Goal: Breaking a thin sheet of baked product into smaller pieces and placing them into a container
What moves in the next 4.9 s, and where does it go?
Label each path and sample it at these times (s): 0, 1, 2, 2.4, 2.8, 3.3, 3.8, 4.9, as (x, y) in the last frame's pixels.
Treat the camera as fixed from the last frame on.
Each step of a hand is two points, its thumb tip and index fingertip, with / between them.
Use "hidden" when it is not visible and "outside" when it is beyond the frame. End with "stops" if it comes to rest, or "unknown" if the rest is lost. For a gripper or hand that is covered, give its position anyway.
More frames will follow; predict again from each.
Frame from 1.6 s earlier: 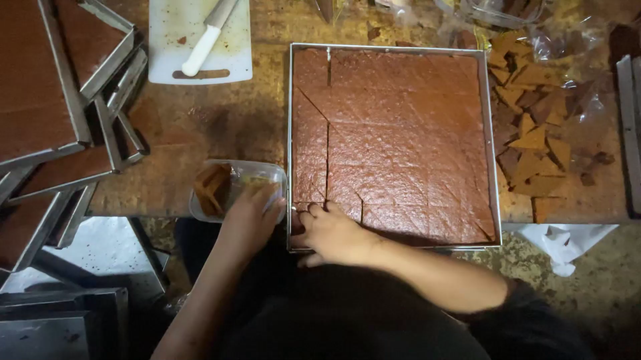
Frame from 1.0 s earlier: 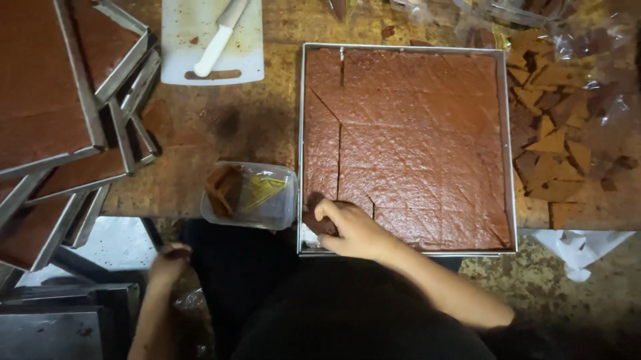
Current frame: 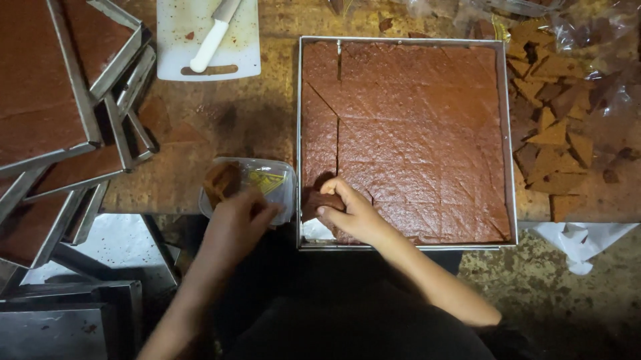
triangular brown cake piece: (322, 205) (334, 219) (343, 185) (328, 186) hidden hidden hidden hidden
triangular brown cake piece: hidden hidden (323, 212) (322, 206) (321, 202) (345, 170) (288, 191) hidden
triangular brown cake piece: (316, 183) (316, 183) (316, 183) (316, 183) (316, 183) (316, 183) hidden (353, 140)
clear bag with yellow print: (265, 182) (270, 183) (278, 192) (329, 190) hidden hidden hidden hidden
clear bag with yellow print: hidden hidden hidden (264, 187) (275, 184) (271, 183) (283, 182) hidden
left hand: (280, 210)/(268, 210) (279, 197)/(262, 177) (289, 199)/(287, 186) (338, 243)/(357, 227) (295, 205)/(291, 199) (288, 198)/(285, 200) (288, 200)/(295, 171) (262, 206)/(264, 193)
right hand: (318, 211)/(322, 191) (336, 227)/(337, 209) (353, 194)/(356, 171) (346, 196)/(338, 169) (313, 232)/(322, 191) (348, 179)/(341, 154) (313, 211)/(290, 197) (349, 149)/(347, 128)

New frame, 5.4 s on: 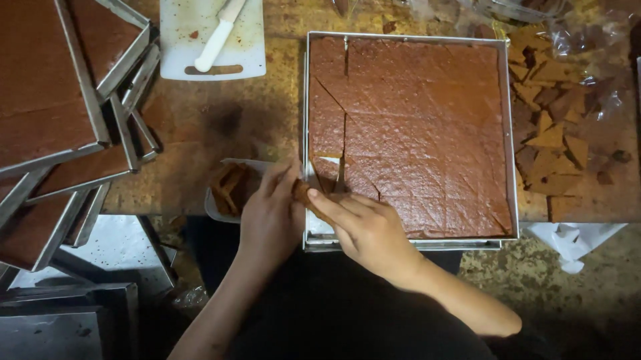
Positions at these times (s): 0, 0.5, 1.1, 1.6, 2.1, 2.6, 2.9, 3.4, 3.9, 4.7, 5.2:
triangular brown cake piece: (309, 196) (363, 144) hidden hidden hidden hidden hidden hidden hidden hidden hidden
stack of clear bags with yellow print: hidden hidden outside outside outside outside (436, 13) (390, 184) (350, 217) (430, 208) (556, 212)
clear bag with yellow print: (298, 188) (361, 143) hidden hidden hidden hidden hidden hidden hidden hidden hidden
left hand: (296, 196)/(301, 161) (301, 216)/(302, 187) (181, 179)/(190, 169) (181, 178)/(192, 169) (181, 181)/(191, 172) (181, 181)/(192, 170) (172, 177)/(173, 167) (365, 216)/(379, 148) (327, 228)/(375, 225) (403, 235)/(405, 203) (287, 219)/(273, 206)
right hand: (335, 214)/(309, 199) (393, 156)/(378, 104) (432, 18)/(422, 18) outside outside outside (470, 19)/(469, 11) (406, 193)/(387, 172) (386, 180)/(363, 142) (445, 191)/(454, 193) (592, 211)/(598, 208)

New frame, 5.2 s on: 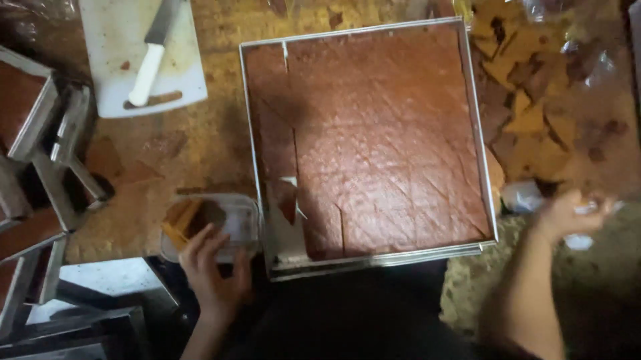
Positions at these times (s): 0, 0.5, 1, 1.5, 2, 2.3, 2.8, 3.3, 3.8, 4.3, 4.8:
triangular brown cake piece: (286, 200) (286, 200) (286, 200) (286, 200) (284, 198) (282, 196) (289, 204) (295, 187) (255, 239) (271, 216) hidden
stack of clear bags with yellow print: (546, 200) (543, 191) (540, 179) (237, 209) (211, 230) (215, 233) (186, 252) stops
left hand: (249, 248)/(230, 238) (232, 291)/(211, 283) (220, 292)/(217, 295) (139, 274)/(149, 257) (238, 244)/(234, 234) (226, 229)/(223, 222) (221, 262)/(223, 254) (228, 248)/(231, 251) (246, 257)/(251, 214) (256, 258)/(271, 218) (259, 238)/(255, 236)

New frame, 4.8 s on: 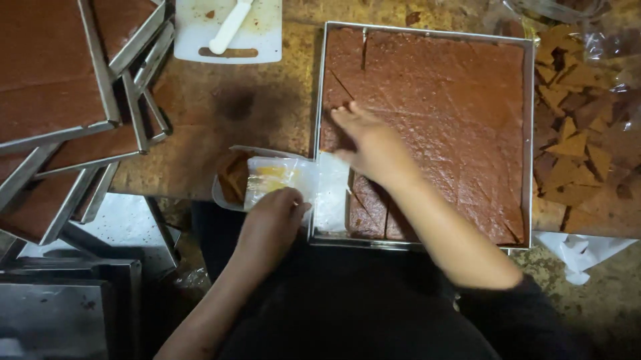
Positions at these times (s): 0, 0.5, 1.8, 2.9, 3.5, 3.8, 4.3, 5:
triangular brown cake piece: (333, 138) (368, 122) (310, 184) (413, 81) hidden hidden hidden hidden
triangular brown cake piece: (347, 119) (347, 119) (347, 119) (347, 119) (332, 174) (348, 192) (347, 190) (312, 157)
clear bag with yellow print: hidden (277, 179) (261, 186) (413, 80) hidden hidden hidden hidden
clear bag with yellow print: hidden hidden hidden hidden hidden hidden (286, 181) (311, 157)
left hand: (304, 203)/(299, 201) (301, 208)/(297, 204) (234, 191)/(242, 174) (318, 207)/(294, 187) (289, 184)/(282, 182) (277, 165)/(265, 167) (290, 168)/(282, 169) (320, 202)/(336, 183)
right hand: (338, 151)/(335, 113) (387, 120)/(386, 110) (325, 195)/(307, 182) (390, 114)/(410, 61) (339, 181)/(334, 157) (364, 203)/(359, 185) (364, 198)/(360, 180) (343, 196)/(337, 190)

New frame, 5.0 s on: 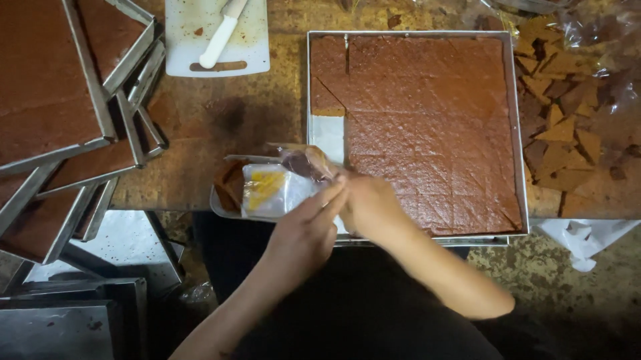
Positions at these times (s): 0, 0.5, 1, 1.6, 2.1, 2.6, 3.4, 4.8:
triangular brown cake piece: (324, 99) (324, 102) (376, 155) (307, 180) hidden hidden hidden hidden
triangular brown cake piece: (335, 87) (338, 88) (374, 145) (377, 162) (377, 162) (301, 190) hidden hidden
triangular brown cake piece: hidden hidden hidden hidden hidden (359, 149) (352, 146) (374, 175)
clear bag with yellow print: hidden hidden hidden hidden hidden hidden (274, 186) (364, 187)
left hand: (315, 205)/(330, 186) (294, 206)/(291, 203) (289, 206)/(290, 197) (331, 202)/(339, 181) (304, 212)/(298, 208) (292, 206)/(306, 169) (306, 209)/(309, 202) (372, 225)/(389, 216)
right hand: (338, 198)/(332, 194) (326, 131)/(328, 82) (374, 155)/(382, 131) (352, 220)/(332, 193) (377, 171)/(401, 105) (332, 208)/(302, 191) (330, 201)/(339, 176) (395, 190)/(378, 158)

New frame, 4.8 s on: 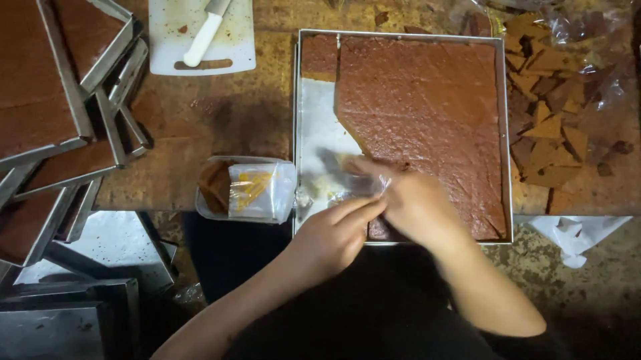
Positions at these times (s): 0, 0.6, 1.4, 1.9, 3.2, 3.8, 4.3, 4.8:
triangular brown cake piece: hidden (383, 175) (395, 163) (341, 185) hidden hidden hidden hidden
triangular brown cake piece: hidden hidden (405, 169) (392, 180) (373, 126) hidden hidden hidden
triangular brown cake piece: (358, 209) (358, 209) (358, 209) (358, 209) (358, 209) (330, 193) (424, 122) hidden
triangular brown cake piece: (345, 223) (345, 223) (345, 223) (345, 223) (345, 223) (345, 223) (345, 223) (324, 187)
left hand: (357, 222)/(374, 212) (349, 202)/(344, 193) (337, 201)/(341, 193) (341, 217)/(353, 196) (291, 213)/(288, 204) (301, 204)/(311, 172) (289, 213)/(288, 195) (281, 208)/(296, 180)
right hand: (378, 186)/(362, 155) (388, 187)/(390, 162) (403, 180)/(404, 160) (366, 204)/(359, 189) (369, 170)/(376, 122) (353, 207)/(347, 186) (379, 174)/(376, 162) (341, 195)/(323, 180)

